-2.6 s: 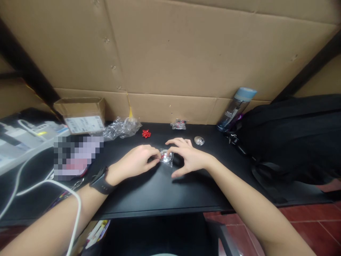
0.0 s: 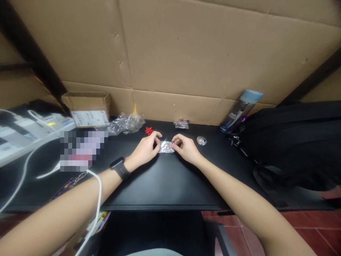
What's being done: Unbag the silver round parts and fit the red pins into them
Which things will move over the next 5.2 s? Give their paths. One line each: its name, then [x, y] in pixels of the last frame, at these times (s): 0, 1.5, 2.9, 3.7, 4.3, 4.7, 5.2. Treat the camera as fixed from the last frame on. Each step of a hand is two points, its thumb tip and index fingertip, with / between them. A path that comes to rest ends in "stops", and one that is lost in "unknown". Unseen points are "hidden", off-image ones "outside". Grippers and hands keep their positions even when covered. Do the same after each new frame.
small clear plastic bag with parts: [167, 147] [167, 149] [180, 124] stops
left hand: [160, 145]/[163, 138] [154, 146]/[167, 143] [156, 144]/[161, 142] [155, 157]/[163, 147] stops
right hand: [173, 146]/[173, 143] [176, 146]/[168, 145] [185, 129]/[181, 126] [195, 116]/[191, 114] [201, 143]/[196, 135] [201, 144]/[197, 138] [199, 141]/[196, 136]

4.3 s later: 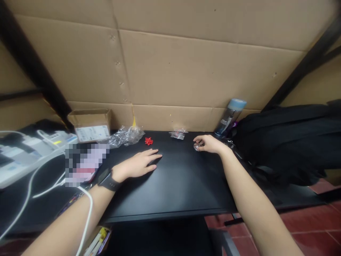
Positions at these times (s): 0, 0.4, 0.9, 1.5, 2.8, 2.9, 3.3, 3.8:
silver round part: [198, 146] [198, 146] [197, 144] [177, 154] [168, 158] stops
right hand: [197, 149]/[193, 143] [198, 150]/[194, 145] [195, 148]/[192, 143] [175, 161]/[171, 153] [199, 151]/[195, 143] stops

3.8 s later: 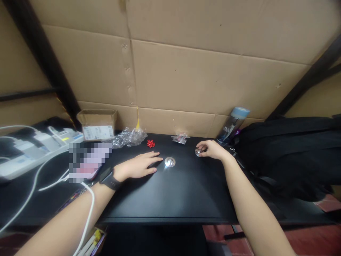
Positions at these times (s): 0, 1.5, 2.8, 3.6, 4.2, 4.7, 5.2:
silver round part: [199, 152] [173, 159] [173, 159] [173, 159] [170, 157] [168, 156] [166, 150]
red pin: hidden hidden hidden hidden hidden [153, 149] [162, 149]
right hand: [200, 155]/[197, 149] [172, 167]/[169, 159] [175, 166]/[168, 159] [174, 166]/[169, 158] [170, 162]/[168, 155] [168, 162]/[166, 155] [168, 157]/[167, 149]

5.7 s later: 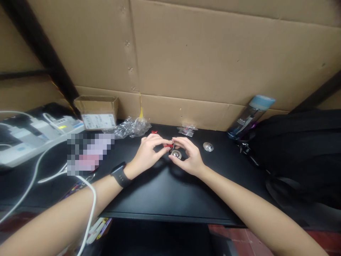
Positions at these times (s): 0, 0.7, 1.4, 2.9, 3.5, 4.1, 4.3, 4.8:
left hand: [169, 148]/[172, 145] [170, 150]/[172, 149] [169, 149]/[171, 151] [170, 151]/[170, 154] [170, 148]/[170, 139] [174, 157]/[173, 142] [175, 159]/[175, 144] [176, 159]/[177, 146]
right hand: [171, 157]/[173, 140] [172, 157]/[171, 143] [170, 159]/[170, 143] [171, 159]/[169, 146] [171, 158]/[176, 142] [176, 151]/[174, 148] [176, 151]/[174, 150] [178, 151]/[176, 153]

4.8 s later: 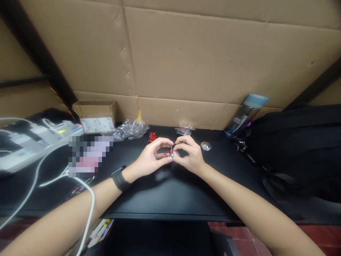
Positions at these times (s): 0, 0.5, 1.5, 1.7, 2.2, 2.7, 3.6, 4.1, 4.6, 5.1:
silver round part: [171, 150] [168, 149] [190, 148] [190, 148] hidden hidden hidden hidden hidden hidden
red pin: [168, 153] [173, 148] [192, 143] hidden hidden hidden hidden hidden hidden hidden
red pin: hidden hidden hidden hidden [159, 148] [162, 151] [162, 150] [168, 150] stops
left hand: [173, 159]/[173, 146] [171, 157]/[171, 144] [167, 164]/[174, 157] [158, 151]/[162, 144] [160, 153]/[160, 148] [159, 152]/[160, 150] [160, 148]/[159, 150] [168, 151]/[170, 150] stops
right hand: [175, 151]/[173, 153] [179, 148]/[178, 149] [194, 145]/[196, 146] [191, 145]/[189, 145] [177, 163]/[170, 156] [175, 158]/[168, 155] [176, 157]/[171, 148] [172, 158]/[169, 145] stops

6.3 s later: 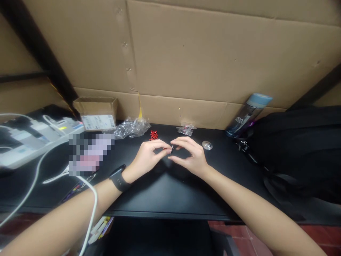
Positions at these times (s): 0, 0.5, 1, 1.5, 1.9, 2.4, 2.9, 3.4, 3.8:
left hand: [171, 150]/[172, 151] [172, 150]/[173, 149] [169, 151]/[170, 151] [170, 150]/[171, 148] [166, 151]/[167, 147] [168, 152]/[164, 147] [168, 150]/[168, 149] [166, 151]/[169, 149] [170, 150]/[170, 139]

